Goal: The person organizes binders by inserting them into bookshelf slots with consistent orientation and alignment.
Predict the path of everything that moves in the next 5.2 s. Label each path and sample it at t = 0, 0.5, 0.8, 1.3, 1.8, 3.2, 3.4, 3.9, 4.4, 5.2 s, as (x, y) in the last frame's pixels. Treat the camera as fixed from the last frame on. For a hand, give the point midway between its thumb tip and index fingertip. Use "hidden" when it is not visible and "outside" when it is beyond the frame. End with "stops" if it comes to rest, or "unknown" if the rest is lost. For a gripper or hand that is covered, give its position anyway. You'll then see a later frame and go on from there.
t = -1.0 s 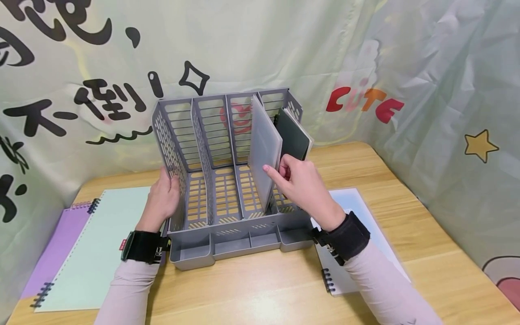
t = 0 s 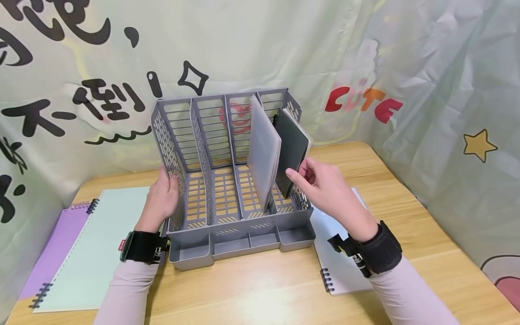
blue and white "freedom" spiral binder: (345, 248) (345, 248) (345, 248) (345, 248) (345, 248) (345, 248) (345, 248) (345, 248) (345, 248) (356, 236)
right hand: (300, 178) (312, 182) (320, 184) (328, 187) (336, 190) (360, 201) (364, 202) (368, 207) (370, 214) (369, 215)

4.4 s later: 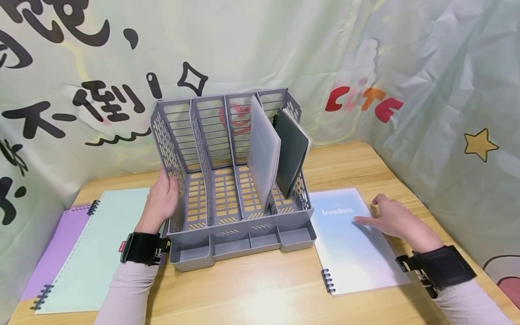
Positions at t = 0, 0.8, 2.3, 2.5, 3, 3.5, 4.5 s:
blue and white "freedom" spiral binder: (359, 239) (356, 238) (356, 236) (355, 233) (348, 225) (350, 222) (360, 214)
right hand: (371, 214) (370, 215) (369, 215) (370, 216) (372, 210) (377, 209) (395, 199)

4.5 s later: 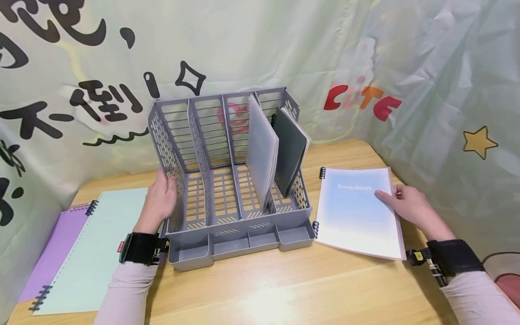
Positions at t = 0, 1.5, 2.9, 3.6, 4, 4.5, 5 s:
blue and white "freedom" spiral binder: (358, 212) (361, 202) (365, 197) (367, 196) (370, 195) (374, 193) (378, 192)
right hand: (393, 198) (390, 178) (395, 172) (399, 170) (401, 169) (405, 167) (411, 164)

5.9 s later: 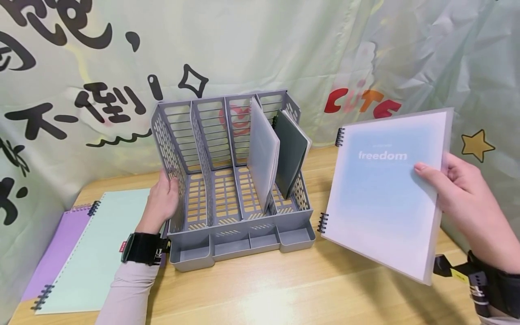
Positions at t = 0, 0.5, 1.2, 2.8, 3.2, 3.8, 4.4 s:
blue and white "freedom" spiral binder: (385, 193) (389, 193) (393, 195) hidden (370, 193) (350, 186) (332, 182)
right hand: (421, 164) (426, 163) (435, 164) unknown

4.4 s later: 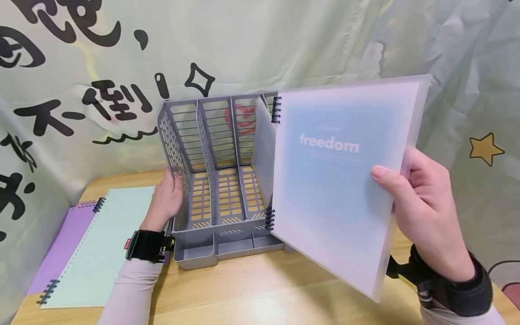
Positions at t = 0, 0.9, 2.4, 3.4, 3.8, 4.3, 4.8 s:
blue and white "freedom" spiral binder: (340, 183) (308, 168) (275, 152) (260, 143) (258, 143) (254, 146) (250, 150)
right hand: (378, 165) (343, 169) (297, 157) (276, 152) (273, 153) (267, 157) (263, 161)

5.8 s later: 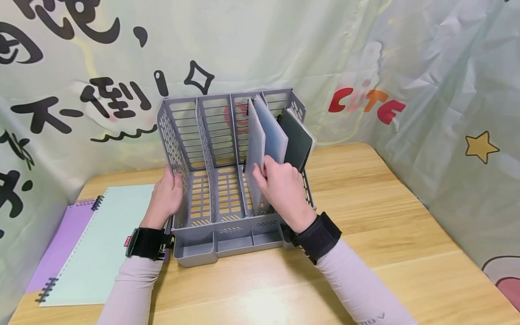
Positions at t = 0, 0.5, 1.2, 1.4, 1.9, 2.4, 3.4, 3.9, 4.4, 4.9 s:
blue and white "freedom" spiral binder: (256, 154) (261, 156) (265, 156) (265, 156) (266, 153) (266, 153) (273, 153) stops
gray plastic file rack: (234, 182) (234, 182) (234, 182) (234, 182) (234, 182) (237, 181) (246, 180) stops
left hand: (179, 168) (179, 169) (179, 168) (180, 168) (181, 168) (183, 167) (192, 169) (192, 174) (180, 173) (162, 184)
right hand: (267, 172) (269, 184) (280, 189) (280, 187) (284, 182) (285, 181) (292, 182) (290, 188) (270, 200) (233, 225)

